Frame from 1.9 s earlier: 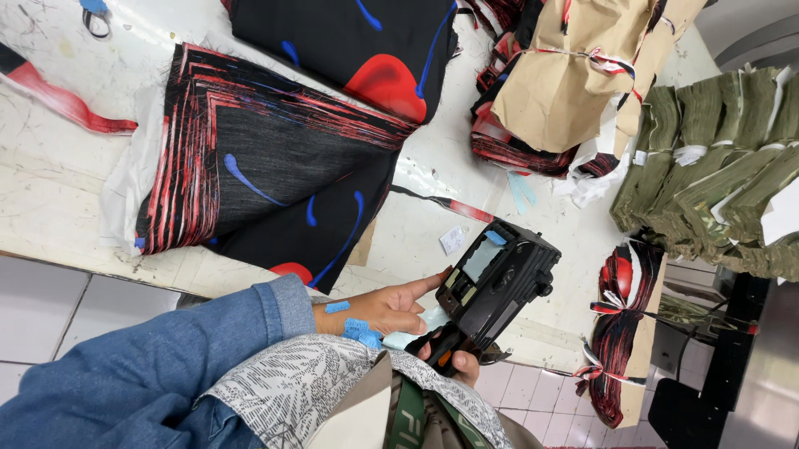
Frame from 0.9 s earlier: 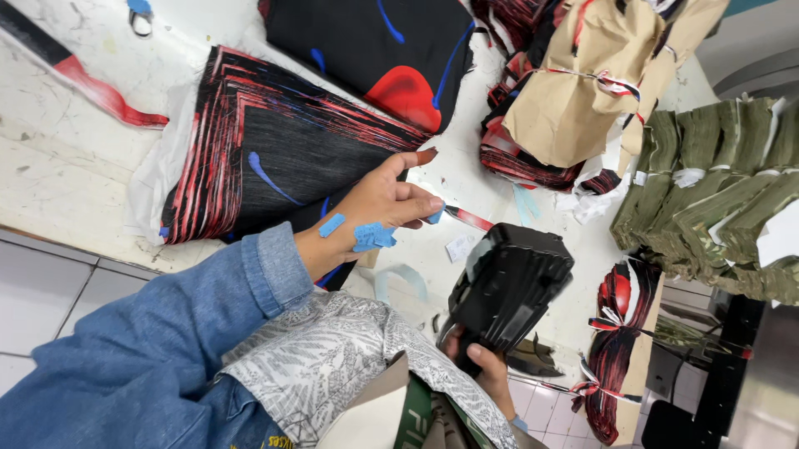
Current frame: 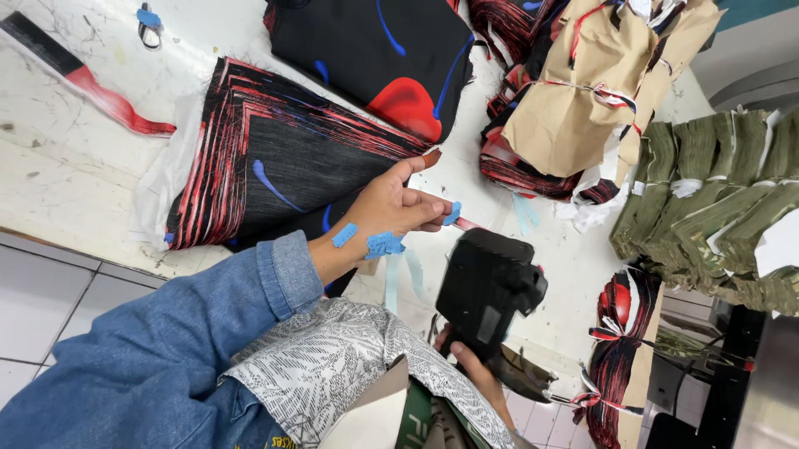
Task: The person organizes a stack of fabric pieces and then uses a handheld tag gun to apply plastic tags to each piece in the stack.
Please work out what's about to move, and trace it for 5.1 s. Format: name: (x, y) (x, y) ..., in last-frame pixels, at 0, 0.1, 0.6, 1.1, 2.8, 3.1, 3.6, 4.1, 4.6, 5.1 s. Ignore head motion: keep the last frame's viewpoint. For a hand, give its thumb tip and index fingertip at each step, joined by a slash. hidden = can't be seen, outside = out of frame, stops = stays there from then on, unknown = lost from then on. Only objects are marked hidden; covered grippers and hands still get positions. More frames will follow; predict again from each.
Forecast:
black handheld label gun: (487, 293) (510, 291) (539, 295) (513, 294) (483, 287) (459, 279) (502, 284) stops
stack of black cherry-print fabric pieces: (287, 156) (287, 156) (287, 156) (287, 156) (287, 156) (287, 156) (287, 156) (287, 156) (300, 176) (311, 162)
small clump of blue labels: (452, 213) (450, 213) (469, 226) (466, 228) (452, 230) (436, 231) (423, 272) (349, 275) hidden hidden
left hand: (445, 212)/(439, 167) (440, 212)/(438, 169) (457, 225)/(457, 181) (452, 223)/(455, 181) (444, 225)/(448, 186) (427, 231)/(433, 198) (401, 271)/(409, 239) (367, 239)/(361, 205) (346, 285)/(368, 257) (281, 147)/(266, 112)
right hand: (456, 349)/(447, 341) (474, 354)/(462, 345) (483, 346)/(467, 329) (465, 340)/(453, 330) (473, 336)/(456, 323) (433, 325)/(441, 326) (435, 287)/(440, 271) (364, 281)/(382, 269) (358, 306)/(360, 296) (369, 304)/(370, 291)

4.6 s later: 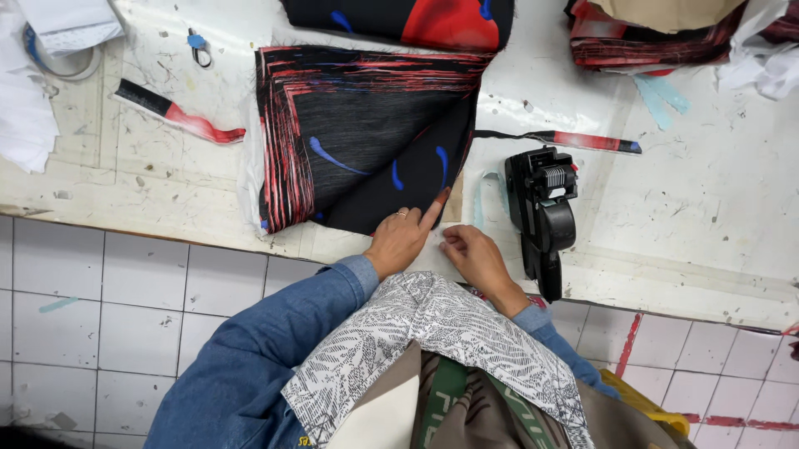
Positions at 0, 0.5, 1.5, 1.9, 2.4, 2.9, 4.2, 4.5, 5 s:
black handheld label gun: (543, 212) (543, 212) (533, 209) (541, 207) (542, 206) (539, 206) (535, 251) (533, 242) (530, 226)
stack of black cherry-print fabric pieces: (368, 137) (366, 121) (369, 130) (374, 133) (372, 134) (368, 133) (365, 126) stops
left hand: (427, 235)/(441, 203) (306, 119)/(277, 90) (418, 242)/(424, 205) (369, 164)/(360, 158) (377, 171)/(370, 147) (427, 232)/(426, 211) (510, 244)/(508, 266) stops
right hand: (445, 254)/(447, 243) (450, 251)/(451, 237) (559, 262)/(574, 243) (537, 260)/(546, 252) (536, 260)/(543, 251) (536, 259)/(542, 253) (547, 278)/(543, 291) (552, 272)/(545, 293) (562, 257)/(541, 296)

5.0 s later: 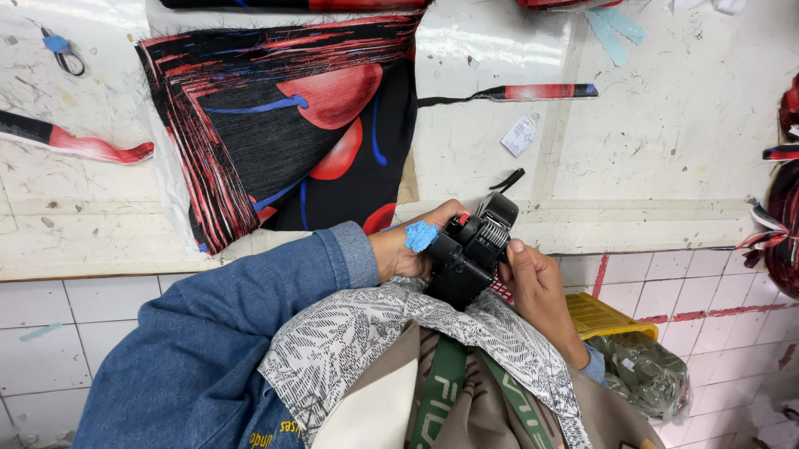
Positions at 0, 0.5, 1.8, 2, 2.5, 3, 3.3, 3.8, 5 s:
black handheld label gun: (472, 249) (473, 250) (430, 279) (432, 260) (474, 223) (455, 216) (354, 187) (423, 203) (289, 296)
left hand: (469, 226)/(472, 246) (472, 222)/(475, 243) (466, 246)/(471, 185) (417, 201)/(418, 168) (370, 236)/(367, 229) (311, 189)/(287, 143) (282, 168)/(255, 125) (281, 169)/(252, 140) (269, 151)/(200, 106)
right hand: (518, 245)/(503, 287) (513, 251)/(504, 286) (503, 258)/(494, 219) (475, 282)/(473, 252) (484, 270)/(501, 258) (465, 251)/(470, 235) (404, 222)/(418, 209) (446, 248)/(466, 231) (278, 211)/(301, 193)

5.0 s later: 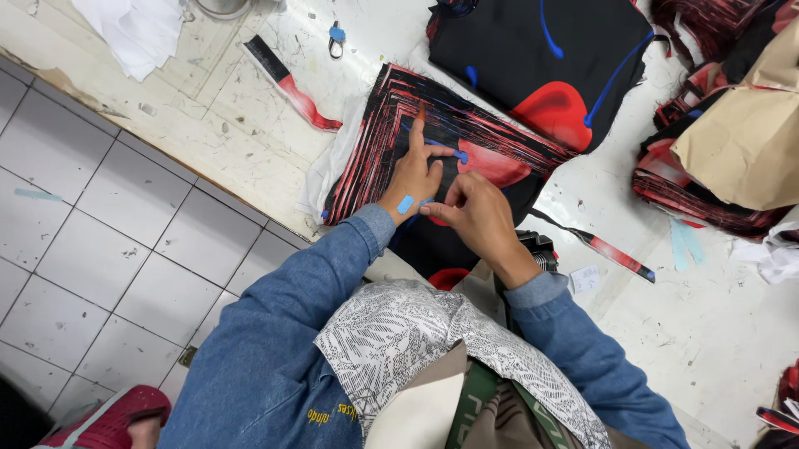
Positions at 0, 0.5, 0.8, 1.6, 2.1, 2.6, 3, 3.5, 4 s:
black handheld label gun: (534, 253) (534, 253) (563, 294) (578, 257) (574, 247) (561, 250) (559, 261) (607, 267) (635, 262)
left hand: (445, 173)/(422, 119) (433, 183)/(434, 167) (460, 244)/(456, 229) (443, 197)/(438, 190) (424, 158)/(424, 118) (543, 233)/(545, 182) (560, 223)/(570, 146) (460, 189)/(482, 190) (491, 243)/(497, 180)
right hand: (429, 216)/(453, 214) (538, 353)/(550, 319) (515, 328)/(518, 333) (532, 296)/(535, 296) (556, 321)/(525, 313) (568, 337)/(536, 347) (561, 346)/(533, 357) (581, 351)/(550, 357) (579, 351)/(553, 355)

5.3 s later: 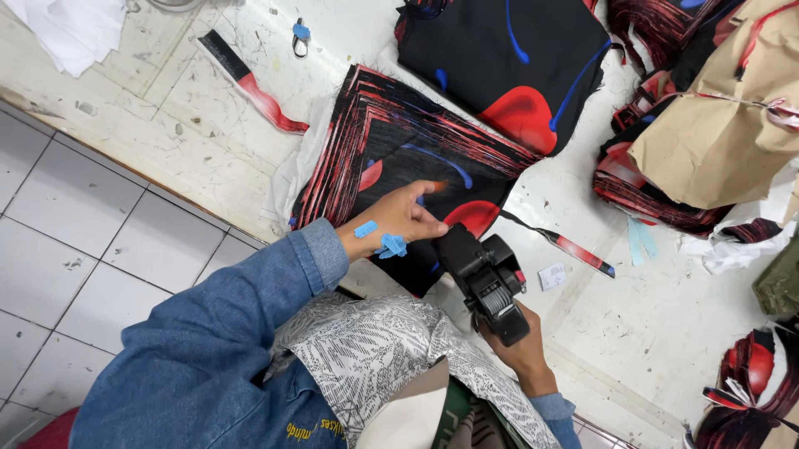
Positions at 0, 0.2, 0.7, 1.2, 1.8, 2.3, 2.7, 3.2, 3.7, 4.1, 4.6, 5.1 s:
black handheld label gun: (484, 281) (485, 288) (507, 290) (530, 295) (603, 323) (625, 339) (637, 339) (636, 338) (628, 331) (586, 314) (573, 325) (547, 311)
stack of black cherry-print fabric pieces: (409, 165) (409, 165) (409, 165) (426, 187) (412, 177) stops
left hand: (448, 235)/(442, 190) (420, 202)/(423, 156) (412, 167)/(419, 109) (444, 274)/(455, 195) (420, 190)/(421, 143) (422, 181)/(429, 157) (564, 389)/(577, 308) (560, 416)/(582, 324) (547, 294)/(552, 228) (572, 332)/(608, 300) (589, 330)/(663, 359) (415, 213)/(428, 179)
right hand: (483, 323)/(487, 327) (484, 338)/(497, 342) (488, 341)/(493, 326) (501, 346)/(502, 334) (542, 372)/(528, 348) (555, 389)/(535, 357) (560, 400)/(536, 376) (570, 410)/(533, 409) (566, 401)/(534, 387) (550, 392)/(516, 395) (538, 397)/(507, 388) (514, 373)/(494, 358)

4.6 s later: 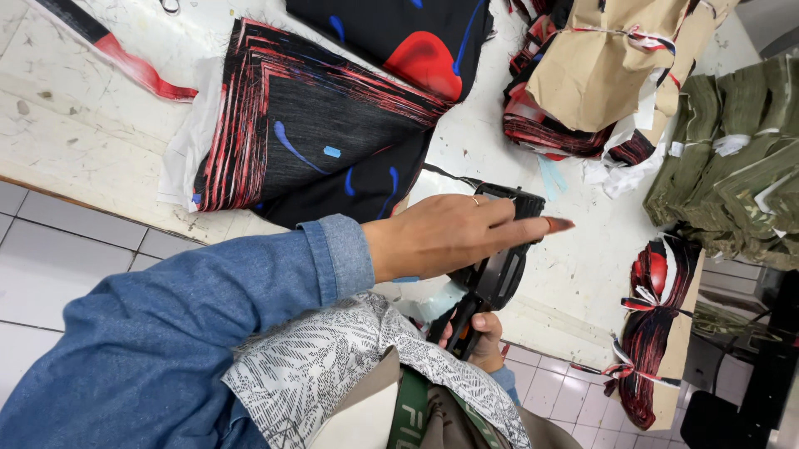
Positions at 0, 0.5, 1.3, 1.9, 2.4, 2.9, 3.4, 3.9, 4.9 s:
black handheld label gun: (499, 256) (473, 244) (428, 201) (463, 232) (527, 232) (451, 219) (396, 177) (461, 210) (396, 183)
stack of black cherry-print fabric pieces: (312, 131) (312, 131) (322, 138) (329, 132) (328, 112) (324, 134) (326, 132) (320, 129) (330, 129)
left hand: (501, 232)/(560, 235) (323, 162)/(327, 121) (339, 191)/(333, 159) (327, 156)/(321, 106) (393, 162)/(391, 118) (315, 141)/(314, 124) (318, 147)/(313, 122) (358, 196)/(348, 190) (323, 144)/(314, 121)
right hand: (480, 330)/(451, 328) (453, 309)/(433, 301) (410, 252)/(412, 243) (442, 284)/(433, 279) (518, 315)/(486, 336) (433, 275)/(425, 270) (399, 231)/(405, 231) (444, 257)/(444, 263) (407, 234)/(414, 236)

